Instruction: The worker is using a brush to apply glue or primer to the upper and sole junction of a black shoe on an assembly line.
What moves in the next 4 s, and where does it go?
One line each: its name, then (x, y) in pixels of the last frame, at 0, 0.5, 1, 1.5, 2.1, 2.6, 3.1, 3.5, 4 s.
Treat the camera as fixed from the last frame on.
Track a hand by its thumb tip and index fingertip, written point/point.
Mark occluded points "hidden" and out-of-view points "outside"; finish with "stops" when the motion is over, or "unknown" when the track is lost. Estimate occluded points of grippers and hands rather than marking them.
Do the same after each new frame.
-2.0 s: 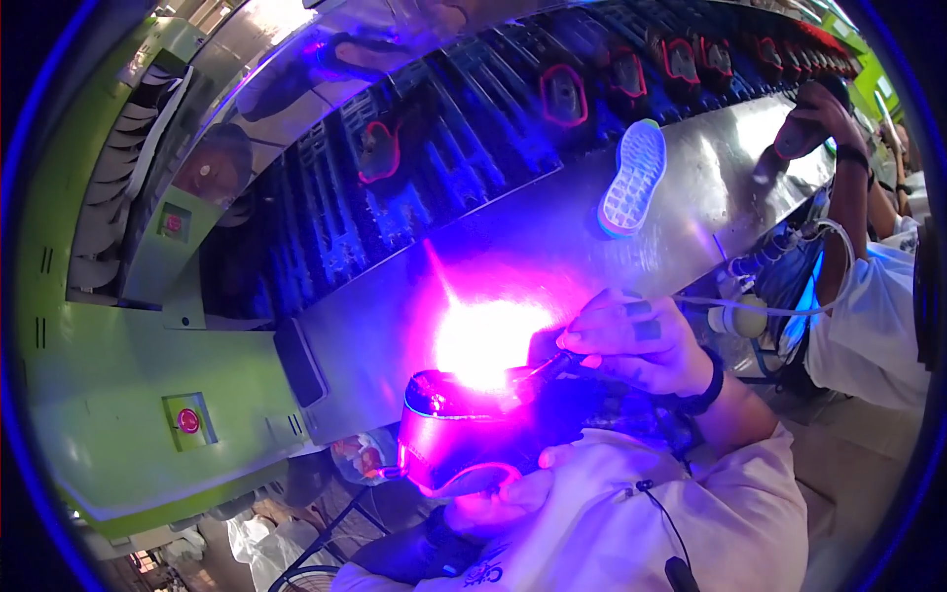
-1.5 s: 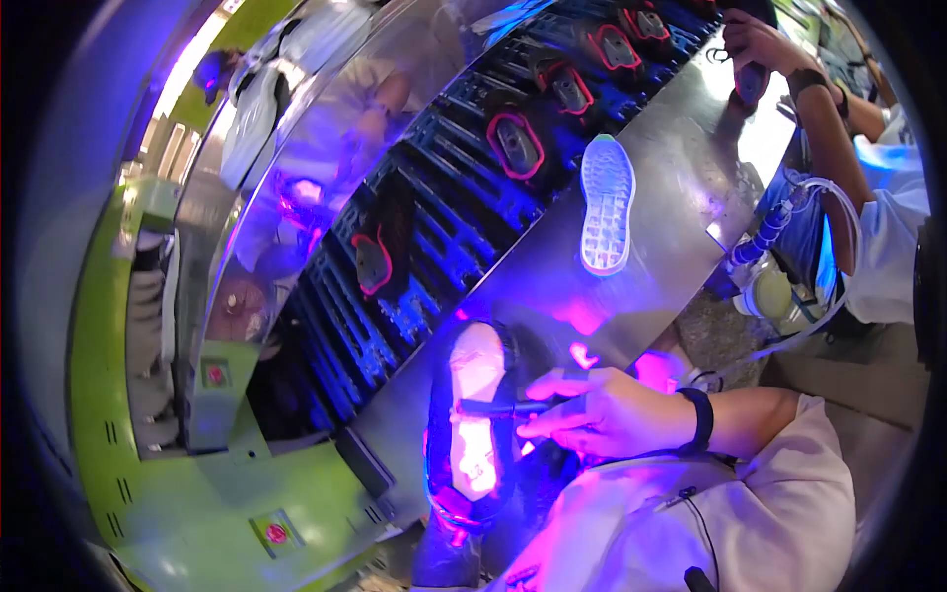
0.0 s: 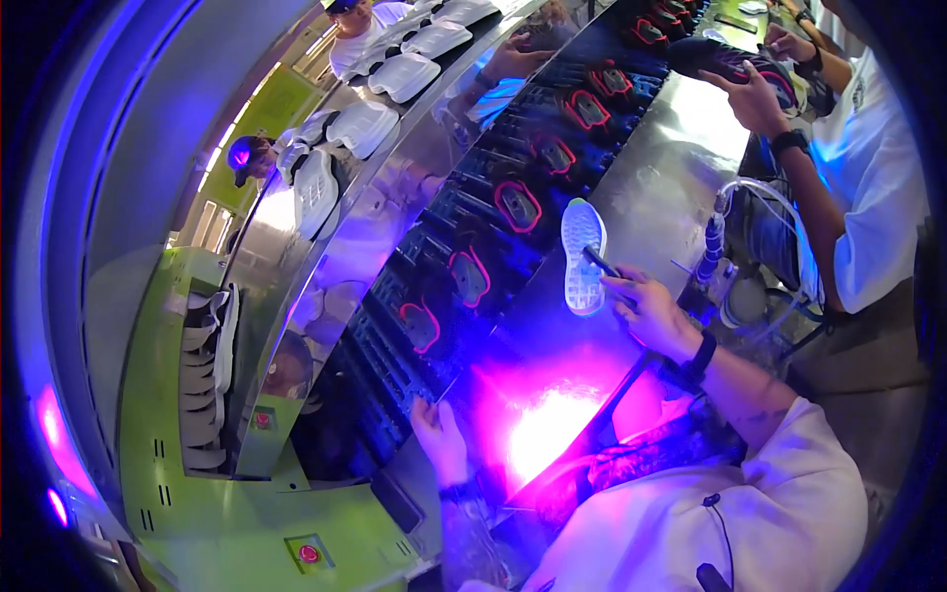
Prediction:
glue brush with hose: (604, 265) (609, 284) stops
left hand: (443, 404)/(420, 399) (463, 463)/(457, 467) (443, 382)/(451, 383) (443, 396)/(448, 393) (457, 380)/(461, 373) (458, 379)/(463, 371) (460, 379)/(461, 370) (467, 379)/(465, 371) (477, 376)/(469, 369)
right hand: (618, 305)/(605, 284) (545, 416)/(542, 409) (527, 400)/(536, 396) (449, 369)/(459, 386) (466, 375)/(461, 378) (458, 371)/(460, 376) (464, 371)/(463, 376) (471, 373)/(469, 382) (479, 363)/(478, 368)

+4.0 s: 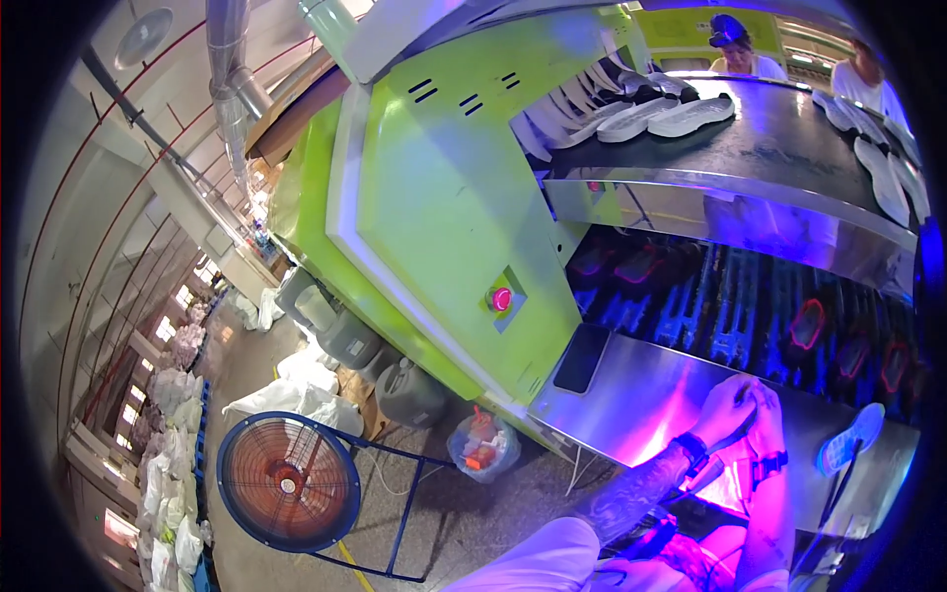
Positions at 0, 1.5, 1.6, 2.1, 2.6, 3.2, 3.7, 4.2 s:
left hand: (753, 394)/(751, 381) (723, 395)/(721, 383) (750, 400)/(749, 387) (742, 404)/(745, 391) stops
right hand: (754, 387)/(746, 386) (724, 381)/(717, 384) (750, 386)/(744, 387) (730, 399)/(727, 390) (739, 390)/(729, 385) (752, 399)/(731, 422) (861, 484)/(862, 482) (840, 488)/(847, 480)

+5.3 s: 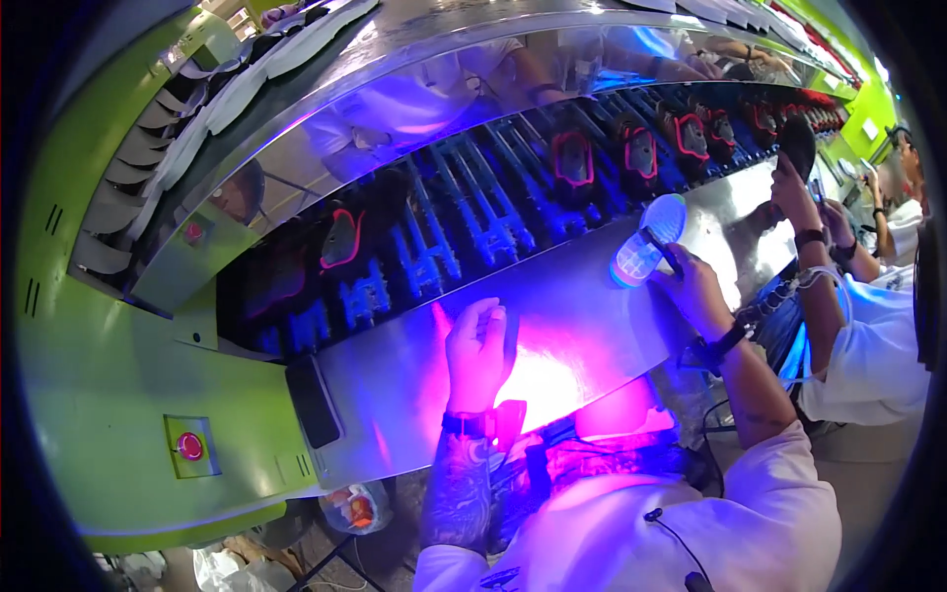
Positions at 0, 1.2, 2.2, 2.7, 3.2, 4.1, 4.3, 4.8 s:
glue brush with hose: (664, 253) (676, 259) (681, 261) (547, 386) (565, 389) (571, 359) (576, 370) (579, 405)
black shoe with red trim: (342, 237) (342, 237) (411, 240) (484, 427) (517, 432) (541, 447) (538, 449) (530, 453)
left hand: (499, 313)/(497, 304) (476, 267)/(467, 258) (460, 264)/(398, 196) (525, 459)/(453, 420) (576, 454)/(478, 427) (597, 535)/(627, 529) (590, 537)/(627, 530) (585, 515)/(622, 542)
right hand: (659, 276)/(668, 245) (678, 294)/(677, 269) (685, 284)/(679, 271) (573, 413)/(560, 379) (591, 402)/(574, 376) (596, 368)/(581, 352) (603, 379)/(590, 362) (607, 423)/(595, 400)

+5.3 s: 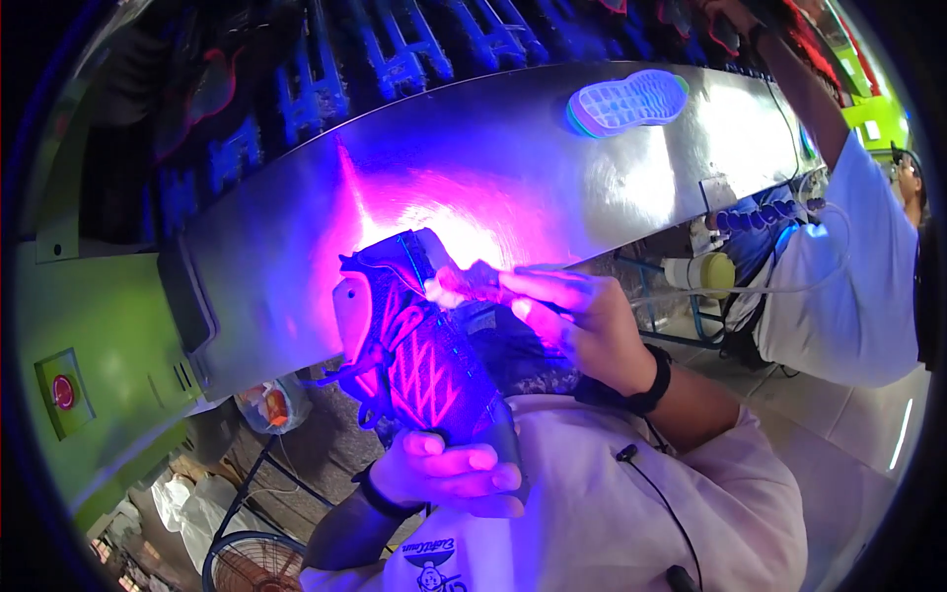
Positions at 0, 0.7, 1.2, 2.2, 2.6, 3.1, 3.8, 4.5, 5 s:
glue brush with hose: (488, 290) (565, 361) (637, 334) (467, 211) (460, 249) (494, 295) (538, 353) (496, 337) (518, 343)
black shoe with red trim: (422, 355) (439, 348) (485, 321) (345, 239) (415, 348) (406, 359) (419, 356) (384, 350) (370, 346)
left hand: (501, 488)/(532, 497) (506, 424)/(477, 372) (572, 316)/(434, 209) (382, 343)/(298, 189) (472, 448)/(357, 283) (456, 450)/(328, 284) (424, 405)/(321, 266) (365, 371)/(297, 267) (298, 325)/(276, 264)
right hand: (521, 313)/(506, 269) (613, 384)/(600, 339) (675, 361)/(688, 311) (512, 260)/(494, 199) (550, 286)/(520, 223) (556, 325)/(531, 270) (566, 371)/(556, 326) (550, 366)/(529, 320) (573, 366)/(552, 325)

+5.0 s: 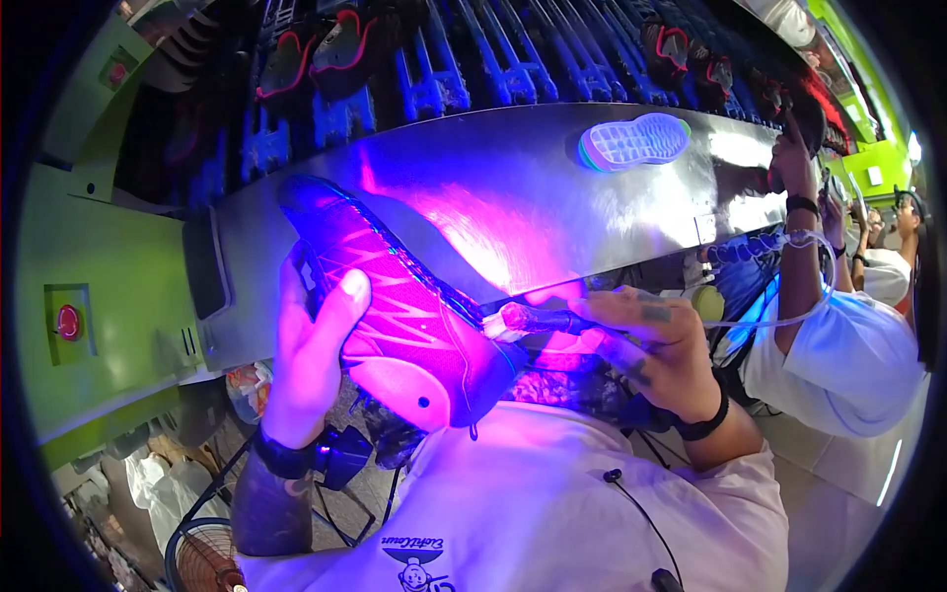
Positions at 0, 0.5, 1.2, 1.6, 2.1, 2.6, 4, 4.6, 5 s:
glue brush with hose: (545, 320) (565, 291) (588, 303) (570, 291) (543, 263) (509, 293) (587, 175) (593, 187) (584, 187)
black shoe with red trim: (411, 314) (426, 318) (431, 355) (426, 362) (457, 369) (361, 310) (546, 2) (552, 34) (552, 34)
black shoe with red trim: (342, 43) (342, 43) (342, 43) (342, 43) (342, 43) (342, 43) (342, 43) (485, 18) (467, 38)
black shoe with red trim: (284, 65) (284, 65) (284, 65) (284, 65) (284, 65) (284, 65) (284, 65) (353, 31) (385, 19)
left hand: (353, 281)/(333, 230) (326, 255)/(383, 242) (374, 352)/(419, 315) (439, 416)/(453, 376) (388, 348)/(427, 324) (283, 260)/(305, 223) (540, 35)/(503, 4) (463, 21)/(442, 12) (398, 25)/outside
right hand: (590, 344)/(576, 304) (634, 301)/(622, 262) (660, 286)/(661, 250) (627, 287)/(627, 249) (575, 295)/(567, 254) (573, 307)/(555, 260) (602, 200)/(599, 178) (603, 209)/(599, 185) (600, 210)/(594, 191)

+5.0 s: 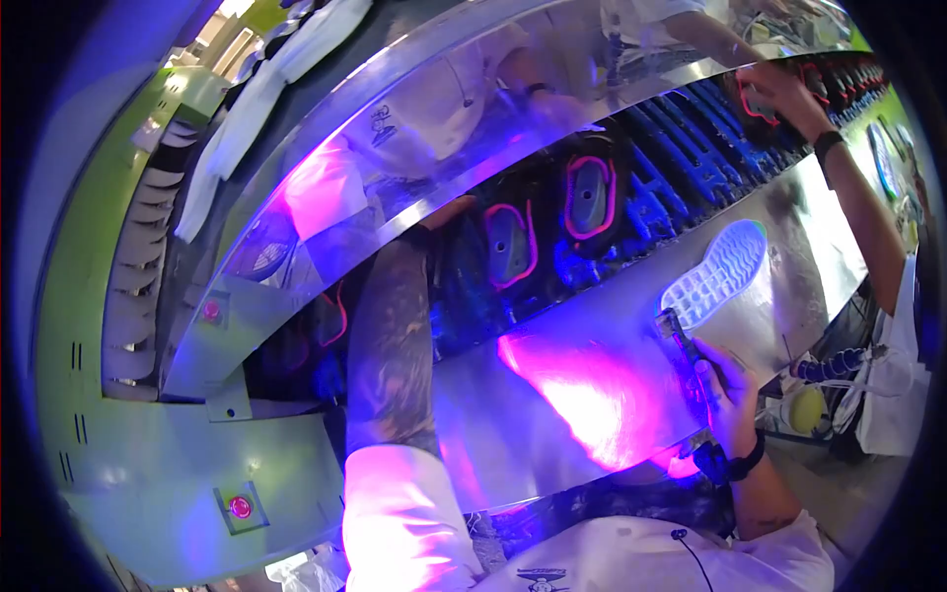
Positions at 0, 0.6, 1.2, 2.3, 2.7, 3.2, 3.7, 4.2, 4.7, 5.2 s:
glue brush with hose: (682, 343) (524, 461) (573, 433) (573, 472) (585, 511) (607, 544) (641, 554) (617, 506) (561, 475) (554, 511)
black shoe with red trim: (448, 244) (473, 516) (553, 507) (543, 514) (537, 516) (540, 524) (546, 529) (542, 482) (481, 454) (538, 520)
left hand: (466, 198)/(434, 167) (521, 554)/(389, 535) outside (588, 575)/outside (589, 587)/outside (572, 581)/outside (587, 543)/(511, 529) (542, 520)/(433, 503) (500, 525)/(451, 446) (546, 584)/(480, 511)
right hand: (698, 365)/(692, 343) (545, 480)/(536, 454) (593, 445)/(583, 423) (599, 495)/(588, 474) (614, 519)/(602, 501) (638, 561)/(628, 537) (673, 571)/(659, 552) (662, 515)/(628, 512) (588, 495)/(577, 471) (601, 532)/(583, 507)

